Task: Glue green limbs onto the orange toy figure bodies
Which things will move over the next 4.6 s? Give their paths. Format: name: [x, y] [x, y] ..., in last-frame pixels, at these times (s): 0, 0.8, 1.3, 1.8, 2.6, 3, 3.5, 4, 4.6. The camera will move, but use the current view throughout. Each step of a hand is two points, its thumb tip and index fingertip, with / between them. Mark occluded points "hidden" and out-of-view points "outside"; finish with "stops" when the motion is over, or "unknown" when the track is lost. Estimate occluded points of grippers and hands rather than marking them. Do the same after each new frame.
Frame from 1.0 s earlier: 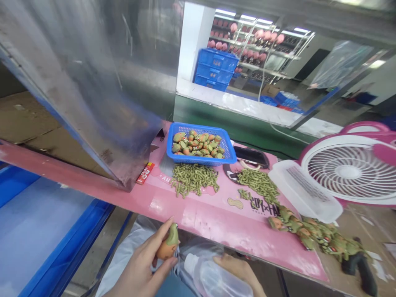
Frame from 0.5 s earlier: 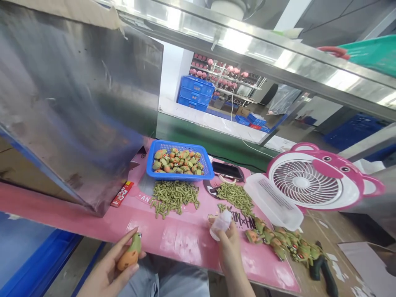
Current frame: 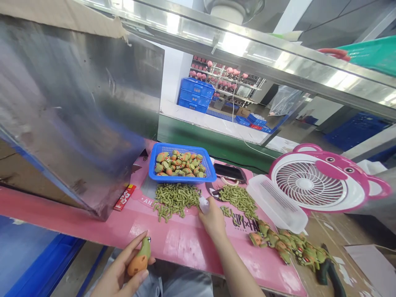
orange and green toy body: [142, 265] [160, 278] outside outside [158, 288] [168, 262] [171, 283] [168, 279] [168, 271]
clear glue bottle: [204, 205] [198, 258] [186, 282] [181, 286] [191, 271] [204, 252] [204, 256] [201, 266] [200, 267]
green toy limb: hidden [178, 283] outside outside outside outside outside outside [173, 290]
right hand: [201, 211]/[205, 207] outside/[188, 266] outside outside outside/[182, 275] [192, 257]/[195, 243] [185, 284]/[193, 251] outside/[193, 259] [180, 293]/[191, 258]

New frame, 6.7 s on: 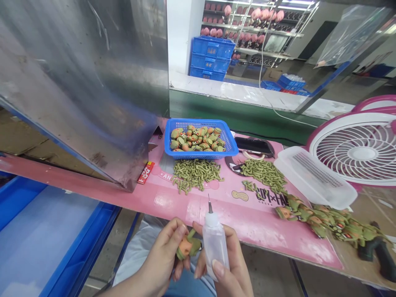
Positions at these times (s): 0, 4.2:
left hand: [187, 221]/[186, 239] [184, 241]/[190, 241]

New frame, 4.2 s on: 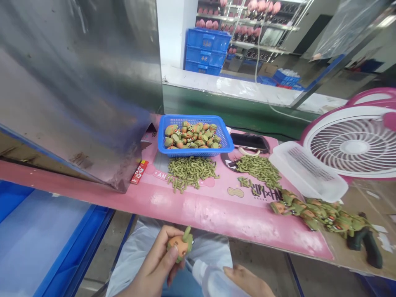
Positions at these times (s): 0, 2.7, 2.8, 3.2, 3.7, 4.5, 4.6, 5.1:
orange and green toy body: [180, 246] hidden hidden [186, 194] [187, 189] [196, 207] [201, 221] [200, 223]
clear glue bottle: hidden [237, 182] [237, 181] [234, 210] [215, 223] [236, 205] [235, 203] [223, 206]
green toy limb: [187, 233] hidden hidden [182, 183] [183, 177] hidden hidden hidden
small green toy limb: hidden [229, 189] [230, 188] [215, 219] [194, 227] [211, 205] [212, 205] [208, 208]

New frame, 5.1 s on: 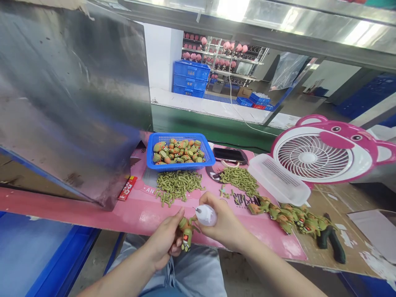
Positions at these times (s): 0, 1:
left hand: [190, 206]/[187, 233] [193, 225]/[188, 227]

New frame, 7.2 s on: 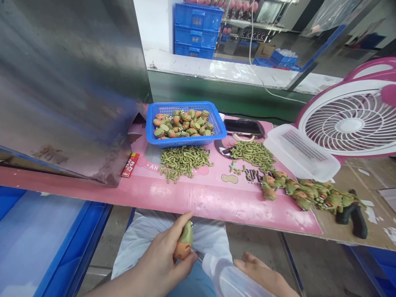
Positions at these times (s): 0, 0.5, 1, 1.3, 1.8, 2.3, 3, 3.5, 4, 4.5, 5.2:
clear glue bottle: hidden hidden [241, 221] [241, 189] [209, 158] [220, 216] [224, 232] [223, 233] [224, 229] [220, 227] [220, 229]
orange and green toy body: [184, 242] [185, 241] [161, 214] [153, 212] [154, 214] [179, 218] [189, 224] [190, 224] [190, 221] [196, 232] [195, 234]
green toy limb: hidden hidden hidden hidden hidden [197, 224] [196, 230] [195, 230] [196, 228] [200, 243] [199, 245]
left hand: [190, 252]/[195, 214] [188, 250]/[194, 214] [168, 217]/[167, 193] [161, 211]/[161, 193] [159, 214]/[161, 195] [182, 231]/[185, 195] [190, 235]/[195, 196] [188, 238]/[198, 194] [194, 236]/[196, 193] [198, 249]/[212, 205] [199, 251]/[214, 207]

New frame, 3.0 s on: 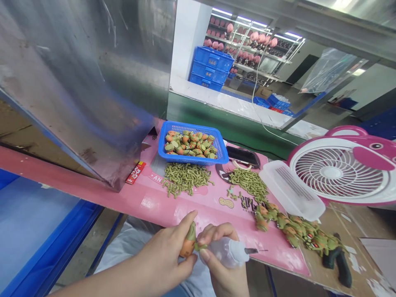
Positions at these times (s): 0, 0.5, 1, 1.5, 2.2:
orange and green toy body: [189, 241] [190, 241] [191, 238] [196, 250] [196, 252]
green toy limb: [200, 246] [199, 246] [199, 245] [200, 262] [200, 263]
left hand: [189, 252]/[197, 213] [187, 255]/[200, 212] [193, 254]/[199, 210] [196, 268]/[215, 225] [197, 270]/[216, 227]
right hand: [203, 248]/[215, 241] [200, 248]/[213, 243] [205, 248]/[215, 238] [203, 255]/[212, 239] [204, 257]/[213, 241]

